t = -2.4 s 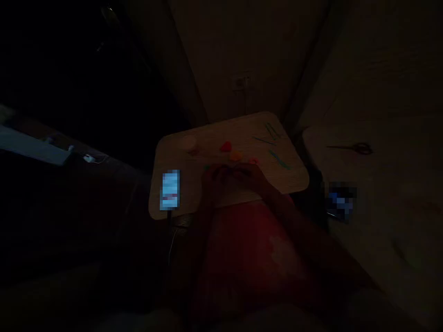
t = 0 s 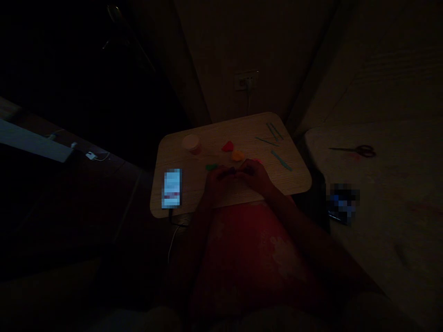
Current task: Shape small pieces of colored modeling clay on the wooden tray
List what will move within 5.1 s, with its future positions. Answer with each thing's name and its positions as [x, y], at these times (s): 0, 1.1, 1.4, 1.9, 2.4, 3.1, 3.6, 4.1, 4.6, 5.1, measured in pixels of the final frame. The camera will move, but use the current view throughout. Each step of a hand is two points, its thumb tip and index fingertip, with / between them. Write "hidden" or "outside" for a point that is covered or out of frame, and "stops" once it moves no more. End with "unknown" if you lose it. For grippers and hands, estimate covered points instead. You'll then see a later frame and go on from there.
left hand: [235, 175]/[232, 174] [235, 175]/[233, 169] [233, 175]/[230, 174] [239, 178]/[235, 172] [238, 177]/[240, 176] [234, 172]/[232, 176] [234, 173]/[234, 180] [219, 166]/[226, 171] [237, 173]/[232, 174] [236, 173]/[233, 178]
right hand: [234, 174]/[241, 173] [232, 175]/[243, 175] [232, 178]/[233, 168] [236, 170]/[239, 169] [232, 171]/[239, 178] [235, 171]/[236, 174] [235, 174]/[236, 179] [238, 167]/[237, 173] [238, 172]/[238, 179] [233, 175]/[236, 179]

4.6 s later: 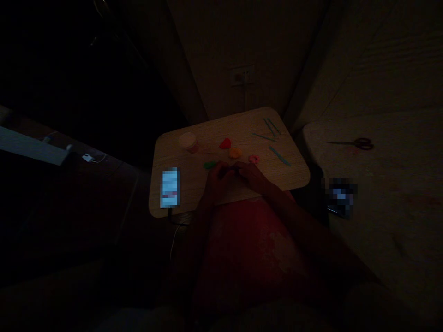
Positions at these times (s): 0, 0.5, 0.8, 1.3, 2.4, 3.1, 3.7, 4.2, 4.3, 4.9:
left hand: [235, 170]/[230, 172] [234, 170]/[231, 175] [233, 171]/[229, 175] [239, 177]/[236, 178] [235, 171]/[231, 172] [235, 174]/[233, 174] [236, 180]/[235, 174] [238, 174]/[234, 183] [237, 174]/[232, 184] [230, 169]/[232, 169]
right hand: [236, 169]/[236, 176] [231, 172]/[234, 176] [230, 168]/[234, 175] [231, 172]/[232, 179] [234, 171]/[231, 174] [230, 171]/[237, 177] [230, 175]/[230, 179] [235, 166]/[236, 173] [239, 162]/[238, 168] [242, 160]/[233, 159]

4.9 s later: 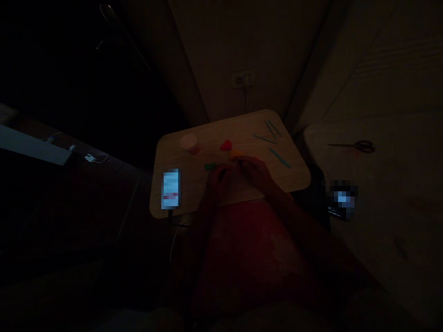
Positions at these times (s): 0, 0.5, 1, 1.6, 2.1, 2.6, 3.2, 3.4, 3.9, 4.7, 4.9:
right hand: [242, 161]/[234, 161] [238, 167]/[236, 172] [236, 169]/[234, 167] [244, 162]/[235, 158] [235, 169]/[238, 172] [240, 166]/[233, 166] [238, 165]/[239, 176] [240, 164]/[233, 167] [237, 168]/[234, 167] [239, 166]/[233, 164] [237, 167]/[234, 168]

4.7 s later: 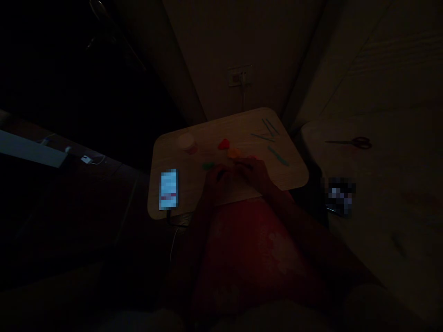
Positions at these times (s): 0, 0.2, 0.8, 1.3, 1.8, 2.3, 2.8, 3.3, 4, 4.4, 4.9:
left hand: [229, 173]/[231, 173] [228, 172]/[231, 172] [228, 173]/[231, 173] [228, 172]/[231, 172] [229, 172]/[231, 172] [228, 173]/[231, 172] [228, 173]/[231, 172] [229, 173]/[231, 173] [223, 179]/[224, 179] unknown
right hand: [237, 165]/[231, 163] [235, 167]/[233, 167] [240, 163]/[232, 160] [236, 165]/[240, 170] [239, 163]/[234, 165] [235, 166]/[233, 167] [238, 164]/[234, 170] [238, 164]/[232, 161] [238, 163]/[230, 161] [236, 165]/[237, 173] [239, 162]/[234, 161]

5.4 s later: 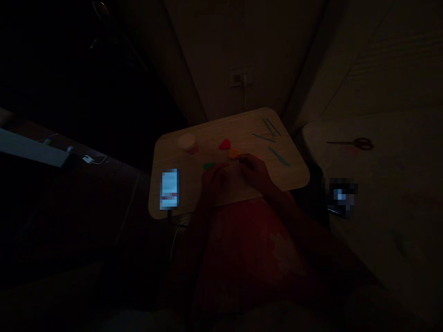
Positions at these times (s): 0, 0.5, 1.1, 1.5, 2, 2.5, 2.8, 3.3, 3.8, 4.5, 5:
left hand: [225, 167]/[227, 167] [227, 169]/[217, 157] [222, 169]/[224, 170] [222, 168]/[221, 162] [220, 166]/[221, 164] [218, 164]/[220, 168] [215, 165]/[221, 164] [219, 165]/[221, 167] [221, 168]/[220, 166] [221, 173]/[218, 165] [223, 174]/[219, 165]
right hand: [239, 165]/[235, 159] [239, 165]/[235, 160] [239, 165]/[235, 161] [239, 165]/[235, 161] [239, 165]/[235, 162] [239, 164]/[235, 162] [240, 164]/[235, 163] [238, 165]/[233, 161] [236, 165]/[234, 169] [238, 165]/[235, 164] [235, 167]/[241, 172]

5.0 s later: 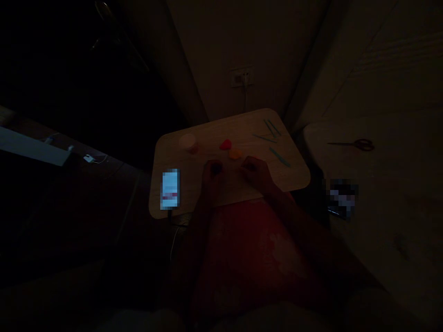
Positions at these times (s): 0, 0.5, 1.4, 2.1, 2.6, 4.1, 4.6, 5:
dark purple modeling clay: [217, 168] [217, 168] [226, 173] [230, 172] [230, 172] [228, 172] stops
left hand: [223, 174]/[220, 165] [221, 168]/[221, 165] [233, 174]/[232, 175] stops
right hand: [236, 167]/[242, 172] [241, 164]/[233, 156] [238, 167]/[238, 172] [238, 167]/[233, 166] [238, 167]/[235, 169] [240, 165]/[236, 166] [238, 168]/[238, 168] [241, 165]/[235, 166]

